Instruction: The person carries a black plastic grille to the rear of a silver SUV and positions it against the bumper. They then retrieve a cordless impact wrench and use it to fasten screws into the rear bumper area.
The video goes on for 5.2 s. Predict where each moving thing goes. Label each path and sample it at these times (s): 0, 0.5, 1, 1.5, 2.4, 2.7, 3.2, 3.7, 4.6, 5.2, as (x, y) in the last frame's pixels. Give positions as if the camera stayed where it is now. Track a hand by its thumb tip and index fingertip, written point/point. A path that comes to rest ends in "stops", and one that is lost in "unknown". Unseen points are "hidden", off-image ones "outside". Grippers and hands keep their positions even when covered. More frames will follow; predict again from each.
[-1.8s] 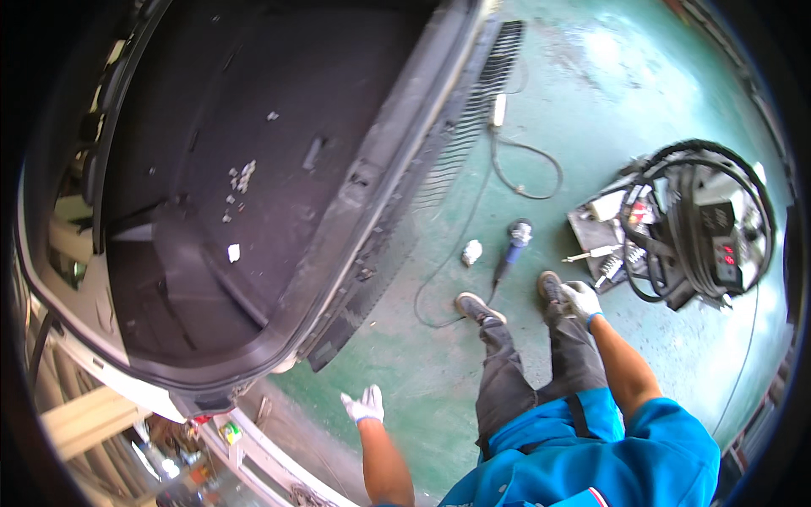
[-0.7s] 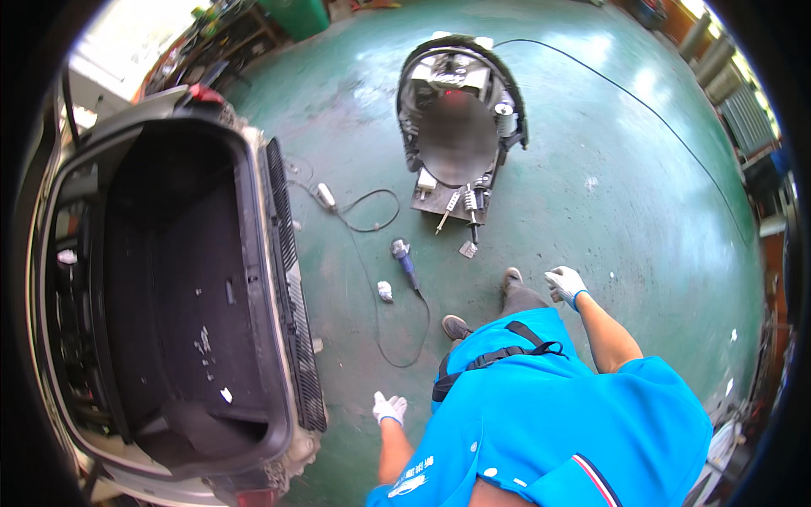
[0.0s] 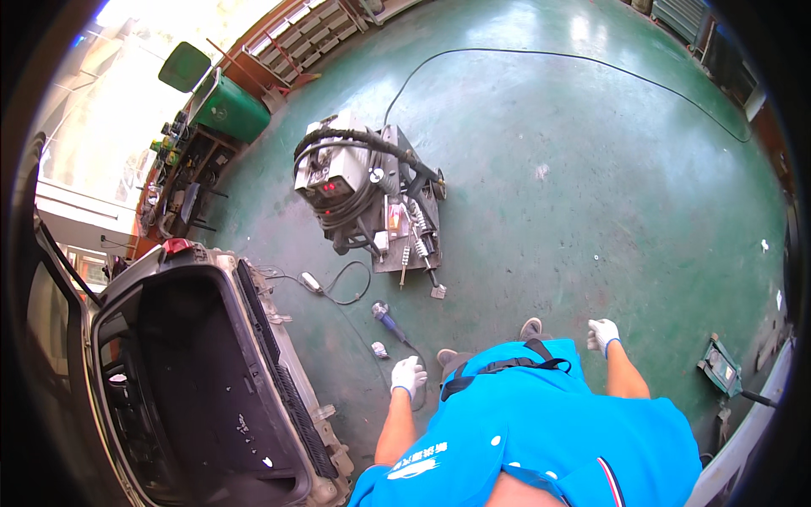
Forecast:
left hand: (413, 357)/(412, 359) (444, 299)/(438, 304) unknown
right hand: (589, 321)/(591, 324) (589, 277)/(589, 280) (655, 212)/(654, 219) (654, 198)/(649, 200) (669, 110)/(668, 114) (680, 90)/(678, 92) outside (700, 80)/(699, 81) (687, 7)/(685, 7) (686, 8)/(686, 9)

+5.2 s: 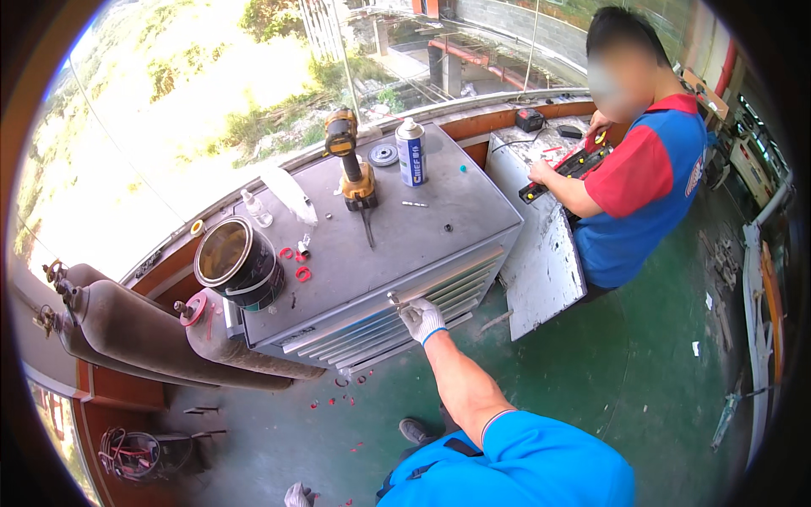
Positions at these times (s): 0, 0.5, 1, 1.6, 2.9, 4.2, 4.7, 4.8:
yellow and black cordless impact wrench: (348, 157) (348, 157) (348, 157) (348, 157) (354, 162) outside outside hidden
chrome deep socket: hidden hidden hidden hidden (302, 440) outside outside outside
gray tool drawer with socket set: (403, 317) (406, 339) (418, 366) (424, 372) (413, 372) (413, 372) hidden hidden
left hand: (293, 483)/(296, 483) (352, 445)/(347, 441) (354, 404)/(349, 398) (366, 339)/(361, 348) (301, 441)/(283, 433) outside outside outside
right hand: (413, 299)/(413, 298) (443, 348)/(441, 347) (513, 372)/(505, 374) (520, 391)/(512, 393) (336, 162)/(342, 156) outside outside outside

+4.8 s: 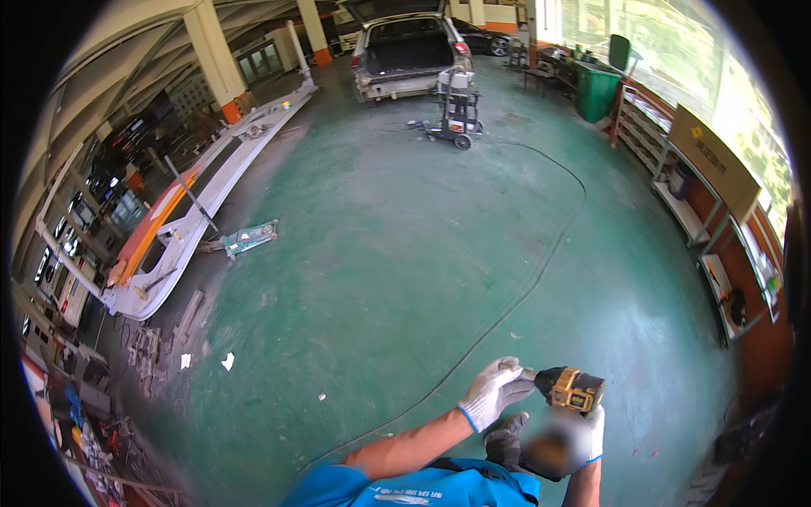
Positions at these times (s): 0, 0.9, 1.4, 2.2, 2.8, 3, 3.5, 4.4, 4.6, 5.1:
yellow and black cordless impact wrench: (570, 392) (430, 198) (411, 132) (378, 114) (372, 93) (371, 88) (382, 71) (412, 59) stops
chrome deep socket: (526, 374) (405, 205) (390, 137) (361, 119) (359, 88) (359, 84) (370, 71) (408, 56) (414, 59) (416, 61)
left hand: (515, 370)/(517, 363) (400, 210)/(405, 209) (384, 139)/(387, 140) (360, 120)/(362, 121) (356, 88)/(358, 88) (356, 83)/(358, 84) (368, 72)/(369, 73) (388, 65)/(389, 67) (392, 66)/(393, 67) (406, 64)/(409, 64)
right hand: (558, 415)/(563, 400) (440, 195)/(431, 189) (403, 129)/(405, 130) (378, 111)/(374, 111) (373, 88)/(372, 88) (371, 83)/(369, 83) (377, 69)/(378, 69) (405, 57)/(408, 58) stops

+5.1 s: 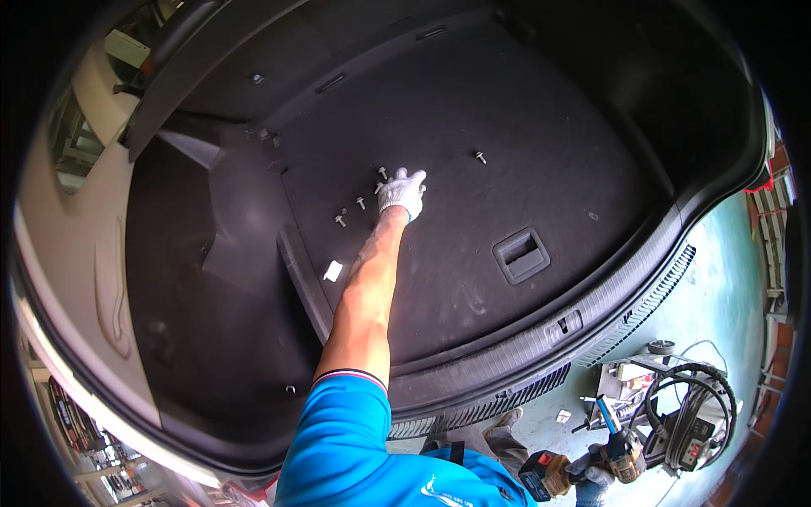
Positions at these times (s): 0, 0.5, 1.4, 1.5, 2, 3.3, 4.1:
chrome deep socket: (607, 414) (610, 404) hidden hidden hidden (601, 403) (590, 433)
left hand: (413, 194)/(420, 179) (433, 209)/(435, 206) (408, 208)/(404, 199) (411, 208)/(405, 201) (411, 224)/(406, 225) (431, 214)/(430, 215) (514, 422)/(520, 412)

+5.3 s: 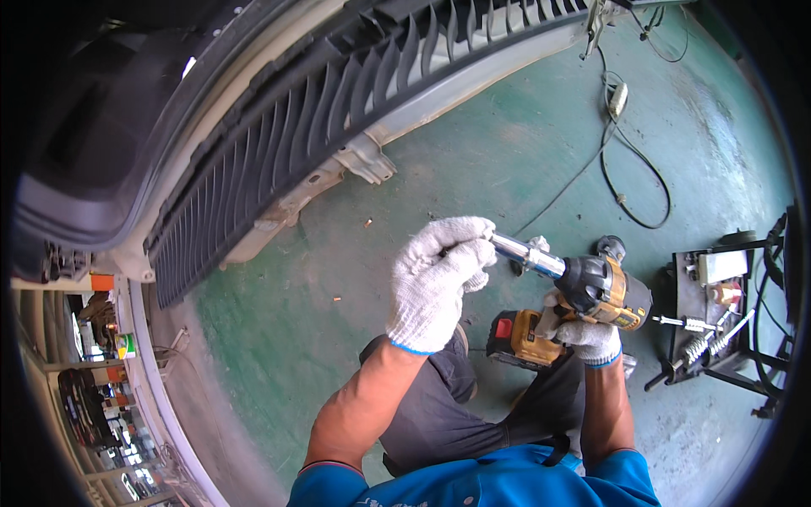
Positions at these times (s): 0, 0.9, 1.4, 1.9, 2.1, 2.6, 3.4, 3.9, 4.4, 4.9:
yellow and black cordless impact wrench: (598, 295) (494, 270) (449, 284) (458, 277) (456, 277) (370, 284) (295, 289) (284, 297) (275, 296) (269, 290)
chrome deep socket: (525, 255) (396, 210) (350, 219) (355, 210) (360, 203) (299, 192) (262, 165) (260, 167) (256, 166) (255, 174)
silver flange nut: hidden (376, 195) (332, 199) (322, 185) (333, 179) (289, 170) hidden hidden hidden hidden
long black plastic grille: (317, 114) (317, 114) (317, 114) (317, 114) (317, 114) (281, 104) (258, 78) (242, 84) (236, 79) (225, 79)
left hand: (477, 248)/(478, 224) (373, 217)/(366, 194) (334, 230)/(308, 196) (339, 224)/(305, 190) (257, 255)/(216, 234) (216, 206)/(184, 181) (214, 214)/(187, 184) (212, 225)/(187, 185) (213, 226)/(188, 184) (210, 235)/(187, 187)
right hand: (562, 338)/(554, 297) (472, 301)/(469, 286) (442, 300)/(428, 282) (453, 296)/(440, 276) (458, 295)/(440, 274) (369, 305)/(356, 260) (306, 302)/(316, 246) (308, 298)/(320, 264) (306, 295)/(319, 261) (302, 291)/(317, 261)

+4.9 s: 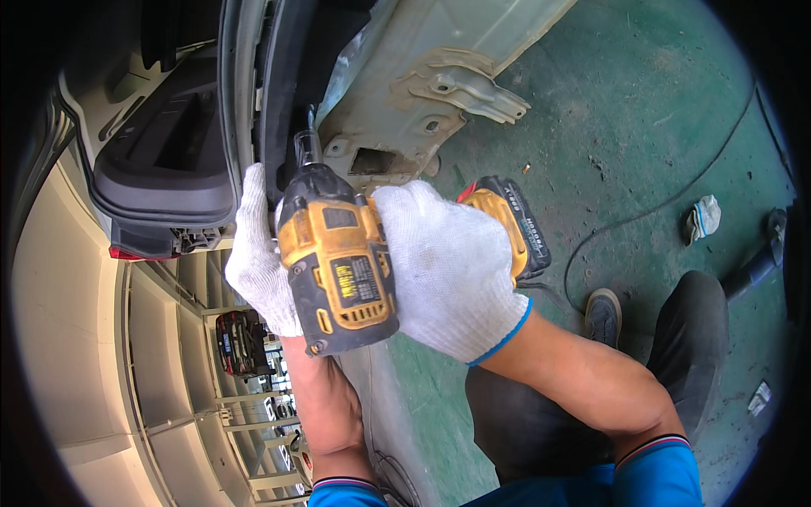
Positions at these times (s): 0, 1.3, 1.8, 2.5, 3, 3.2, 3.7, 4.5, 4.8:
yellow and black cordless impact wrench: (338, 259) (506, 314) (592, 267) (515, 278) (501, 278) (504, 279) (469, 258) (404, 222) (405, 222)
chrome deep socket: (307, 147) (398, 218) (435, 206) (442, 242) (442, 244) (437, 240) (376, 191) (315, 180) (308, 177)
silver flange nut: hidden (407, 341) (416, 294) (404, 246) hidden hidden hidden hidden hidden
long black plastic grille: (284, 63) (308, 98) (308, 98) (308, 98) (308, 98) (308, 98) (308, 98) (326, 60) (325, 69)
left hand: (293, 207)/(259, 171) (407, 319)/(409, 284) (405, 267)/(397, 247) (404, 260)/(392, 240) (398, 282)/(368, 262) (399, 277)/(372, 248) (330, 254)/(302, 221) (294, 217)/(277, 214) (291, 221)/(273, 217)
right hand: (380, 258)/(394, 226) (494, 338)/(492, 278) (550, 311)/(544, 280) (497, 315)/(489, 263) (495, 316)/(478, 278) (489, 316)/(480, 271) (450, 270)/(437, 245) (402, 250)/(393, 218) (419, 256)/(397, 232)

